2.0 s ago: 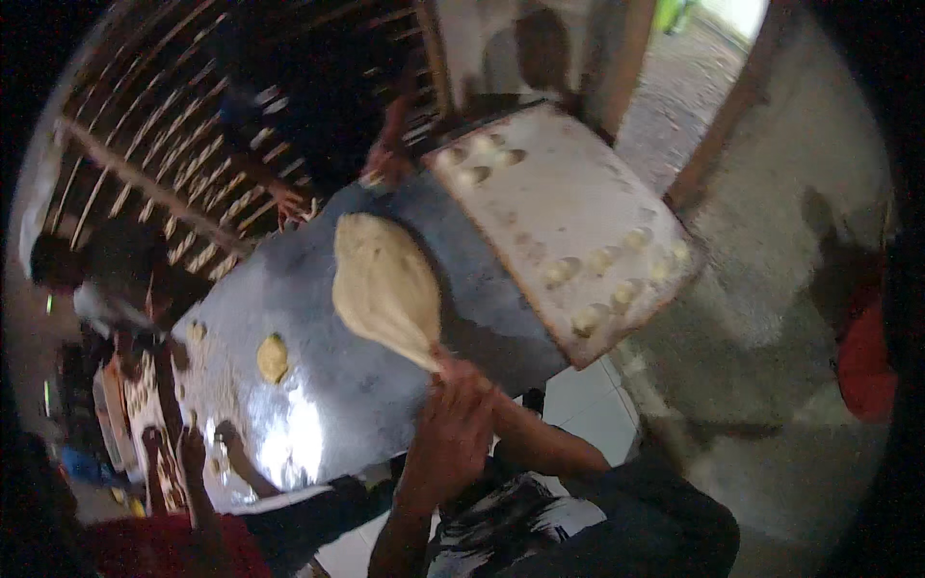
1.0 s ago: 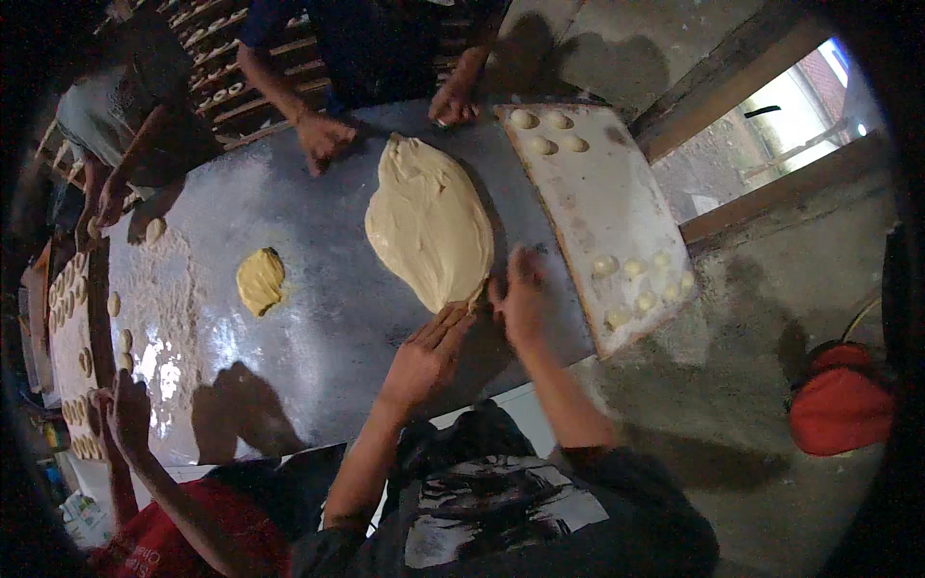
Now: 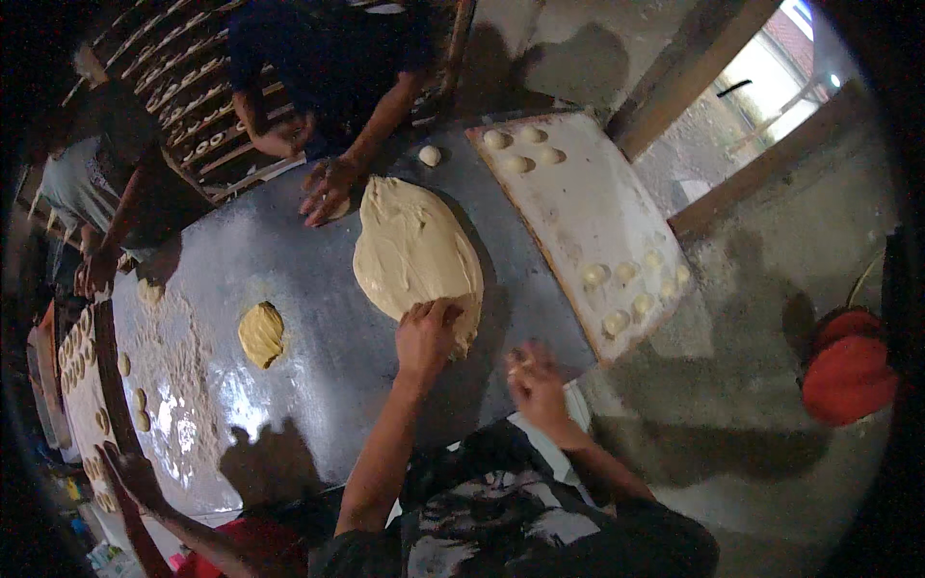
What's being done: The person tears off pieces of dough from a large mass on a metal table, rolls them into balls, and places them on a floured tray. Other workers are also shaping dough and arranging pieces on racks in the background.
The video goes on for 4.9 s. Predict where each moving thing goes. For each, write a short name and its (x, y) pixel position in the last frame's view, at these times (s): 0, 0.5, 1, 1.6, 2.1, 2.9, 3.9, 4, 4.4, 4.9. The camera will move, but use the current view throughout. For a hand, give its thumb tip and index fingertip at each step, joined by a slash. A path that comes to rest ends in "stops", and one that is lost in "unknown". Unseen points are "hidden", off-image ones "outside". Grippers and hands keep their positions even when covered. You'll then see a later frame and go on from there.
small dough ball: (517, 373) hidden hidden (524, 324) (593, 290) (671, 247) stops
small dough ball: hidden hidden hidden hidden hidden (510, 396) hidden hidden hidden (506, 368)
left hand: (452, 310)/(448, 299) (390, 352)/(387, 332) (378, 381)/(379, 366) (399, 369)/(382, 357) (426, 336)/(416, 324) (488, 346)/(486, 348) (449, 375)/(457, 353) (463, 373)/(469, 353) (513, 333)/(504, 335) (451, 299)/(445, 291)
right hand: (503, 369)/(506, 339) (494, 323)/(498, 290) (506, 309)/(516, 281) (508, 328)/(521, 311) (652, 245)/(663, 245) (502, 394)/(507, 395) (513, 329)/(508, 307) (504, 356)/(499, 335) (528, 348)/(516, 356) (502, 357)/(507, 323)

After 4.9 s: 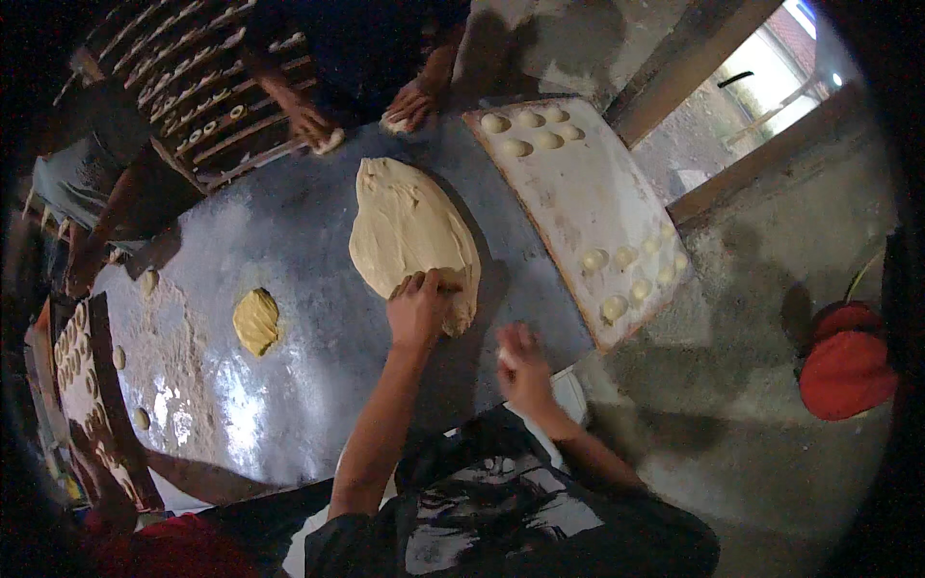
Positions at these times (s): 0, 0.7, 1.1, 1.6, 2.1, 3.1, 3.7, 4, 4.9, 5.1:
small dough ball: (504, 354) hidden hidden (523, 311) (574, 223) stops
left hand: (450, 283)/(443, 275) (384, 339)/(391, 338) (397, 342)/(405, 343) (409, 343)/(398, 340) (439, 319)/(419, 300) (478, 351)/(480, 332) (465, 373)/(467, 355) (523, 343)/(521, 349) (438, 312)/(422, 310) (424, 334)/(408, 336)
right hand: (500, 343)/(505, 308) (515, 304)/(531, 275) (492, 312)/(500, 284) (519, 315)/(534, 292) (584, 240)/(595, 219) (499, 347)/(502, 314) (519, 358)/(522, 339) (527, 326)/(520, 342) (510, 331)/(516, 303) (492, 312)/(495, 281)

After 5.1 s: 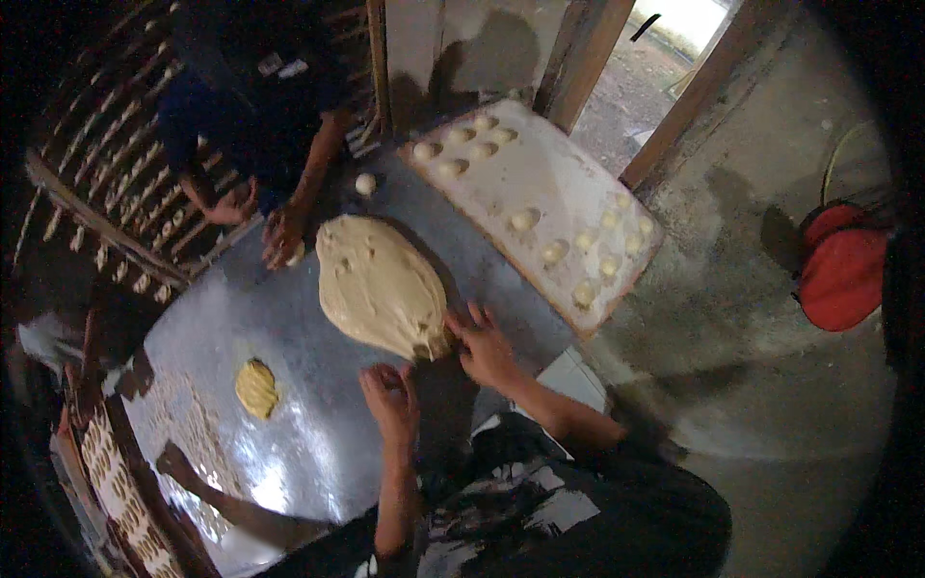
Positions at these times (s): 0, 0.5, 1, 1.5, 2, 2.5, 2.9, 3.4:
small dough ball: (501, 345) (498, 331) (495, 316) (557, 210) stops
small dough ball: hidden hidden hidden hidden hidden (499, 368) (509, 390) (522, 417)
left hand: (406, 368)/(392, 374) (403, 405)/(389, 403) (390, 394)/(372, 390) (423, 347)/(399, 336) (515, 383)/(510, 350) (444, 367)/(450, 349) (464, 395)/(458, 377) (420, 308)/(410, 305)
right hand: (468, 330)/(461, 300) (473, 310)/(470, 281) (493, 304)/(500, 278) (556, 215)/(567, 188) (446, 347)/(433, 355) (493, 374)/(492, 351) (506, 370)/(507, 353) (500, 396)/(502, 381)

